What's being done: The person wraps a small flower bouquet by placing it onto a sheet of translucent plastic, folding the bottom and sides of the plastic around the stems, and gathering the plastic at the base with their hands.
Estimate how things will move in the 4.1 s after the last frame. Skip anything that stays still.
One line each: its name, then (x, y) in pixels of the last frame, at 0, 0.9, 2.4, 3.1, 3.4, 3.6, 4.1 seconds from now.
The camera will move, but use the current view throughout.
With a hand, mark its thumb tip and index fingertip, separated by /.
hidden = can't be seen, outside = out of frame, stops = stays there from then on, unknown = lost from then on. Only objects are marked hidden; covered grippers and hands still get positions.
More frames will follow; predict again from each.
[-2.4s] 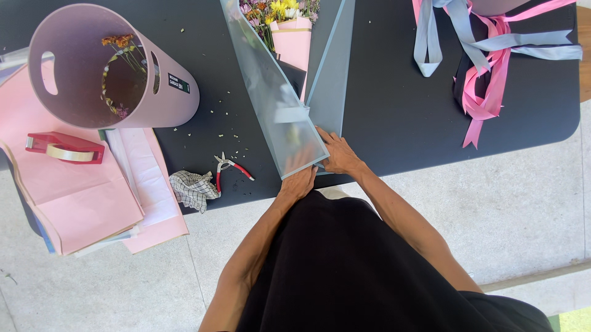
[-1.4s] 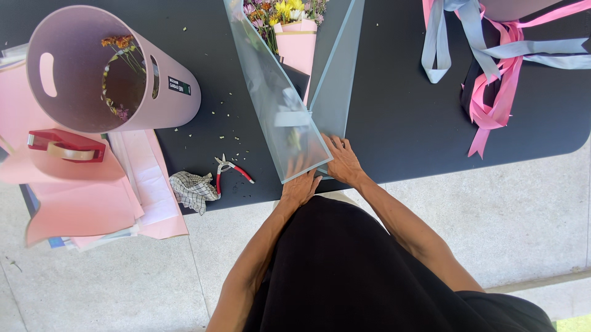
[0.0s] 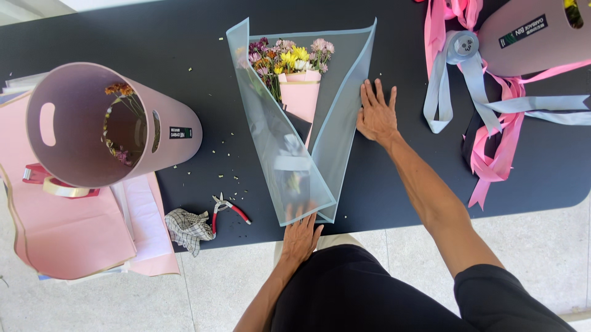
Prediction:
translucent blue plastic wrapping sheet: (301, 124) (302, 120) (280, 130) (277, 133) (273, 134) (273, 133) (274, 128)
left hand: (326, 224)/(320, 204) (324, 222)/(315, 202) (292, 205)/(293, 201) (268, 190)/(277, 190) (252, 190)/(252, 180) (254, 187)/(249, 174) (254, 173)/(259, 173)
right hand: (362, 110)/(361, 84) (342, 144)/(350, 121) (286, 210)/(290, 203) (278, 203)/(271, 185) (275, 203)/(266, 185) (272, 205)/(262, 185) (278, 207)/(258, 182)

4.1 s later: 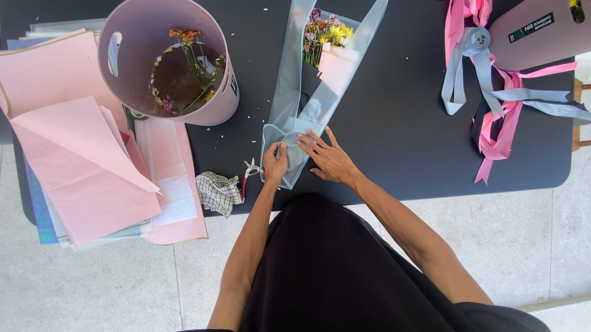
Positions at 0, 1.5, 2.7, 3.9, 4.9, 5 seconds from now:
translucent blue plastic wrapping sheet: (311, 94) (313, 96) (315, 97) (314, 95) (285, 112) (285, 113)
left hand: (284, 140)/(287, 141) (307, 155)/(303, 145) (306, 149)/(310, 146) (299, 172)/(292, 160) (243, 185)/(242, 187) (243, 186)/(241, 188)
right hand: (311, 169)/(296, 143) (322, 157)/(302, 140) (309, 151)/(322, 140) (311, 159)/(312, 147) (300, 172)/(298, 163) (300, 173)/(300, 168)

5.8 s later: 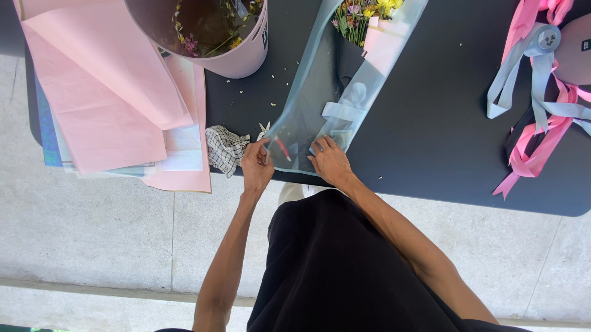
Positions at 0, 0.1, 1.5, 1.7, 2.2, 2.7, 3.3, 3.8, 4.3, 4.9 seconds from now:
translucent blue plastic wrapping sheet: (338, 85) (341, 83) (344, 70) (345, 73) (348, 74) (347, 70) (350, 56) (353, 54) (351, 59) (351, 67)
left hand: (267, 153)/(269, 140) (277, 152)/(280, 140) (321, 100)/(321, 83) (334, 111)/(343, 79) (329, 142)/(337, 116) (321, 128)/(323, 102) (326, 38)/(318, 7) outside (311, 145)/(320, 129) (321, 166)/(330, 147)
right hand: (309, 158)/(312, 146) (309, 159)/(312, 146) (332, 141)/(329, 144) (325, 145)/(326, 148) (319, 152)/(324, 165) (314, 162)/(318, 148) (313, 157)/(317, 146) (316, 156)/(318, 142) (315, 163)/(319, 149) (337, 160)/(339, 151)

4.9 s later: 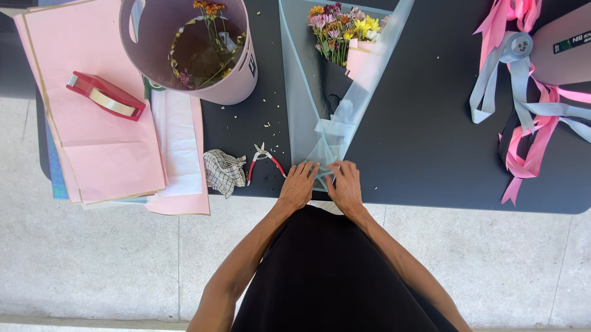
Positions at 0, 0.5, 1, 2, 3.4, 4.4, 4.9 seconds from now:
translucent blue plastic wrapping sheet: (332, 88) (332, 91) (333, 90) (336, 87) (357, 88) stops
small flower bouquet in pink and black paper: (346, 59) (346, 59) (346, 59) (346, 59) (358, 62) stops
left hand: (313, 182)/(320, 163) (311, 163)/(314, 157) (311, 167)/(300, 151) (311, 167)/(299, 163) (357, 141)/(358, 125) (354, 136)/(354, 115) (369, 142)/(366, 137)
right hand: (327, 176)/(328, 167) (315, 173)/(314, 169) (315, 183)/(314, 174) (313, 188)/(315, 166) (367, 147)/(374, 146) (367, 145)/(367, 145) (377, 148)/(377, 145)

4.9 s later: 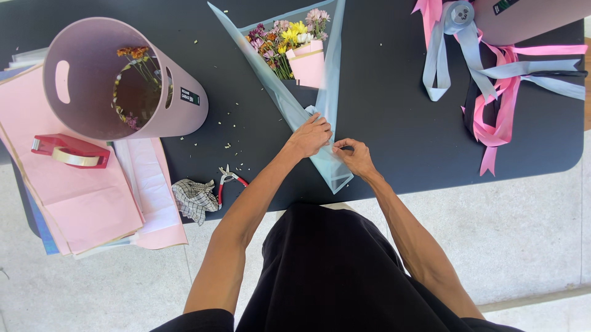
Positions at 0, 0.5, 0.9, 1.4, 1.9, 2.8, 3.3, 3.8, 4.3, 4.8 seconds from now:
translucent blue plastic wrapping sheet: (301, 94) (301, 93) (302, 92) (301, 90) (301, 82) (301, 92) (299, 95) (294, 97) stops
left hand: (329, 143)/(325, 139) (335, 137)/(329, 134) (334, 135)/(331, 130) (271, 88)/(276, 86) (247, 28)/outside (325, 145)/(302, 146) (316, 150)/(310, 150) (308, 141)/(305, 154) (305, 142)/(314, 155) (292, 140)/(308, 151)
right hand: (334, 149)/(335, 146) (334, 151)/(334, 154) (326, 142)/(331, 141) (325, 138)/(327, 139) (324, 136)/(326, 141) (322, 138)/(323, 140) (316, 145)/(316, 145) (312, 150)/(316, 142) (313, 151)/(316, 142) (314, 153)/(316, 149)

